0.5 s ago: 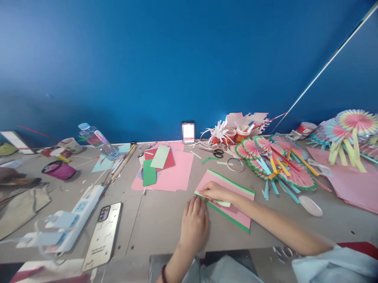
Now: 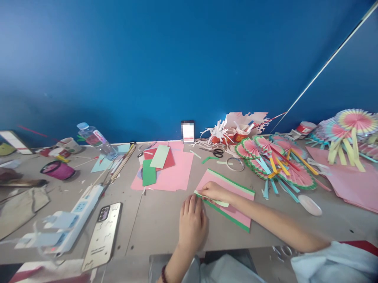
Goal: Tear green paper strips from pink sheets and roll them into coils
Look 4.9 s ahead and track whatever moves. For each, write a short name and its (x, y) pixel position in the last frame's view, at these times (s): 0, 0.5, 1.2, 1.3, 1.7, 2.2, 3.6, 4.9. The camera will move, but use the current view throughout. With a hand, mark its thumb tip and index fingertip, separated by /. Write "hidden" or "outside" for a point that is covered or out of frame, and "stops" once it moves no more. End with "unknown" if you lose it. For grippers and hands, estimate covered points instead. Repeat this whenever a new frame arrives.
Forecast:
right hand: (195, 192)/(204, 199) (196, 193)/(204, 199) (197, 195)/(203, 200) (197, 195)/(203, 200) (197, 195)/(204, 200) (198, 194)/(203, 200) (212, 205)/(216, 201) (215, 205)/(216, 203)

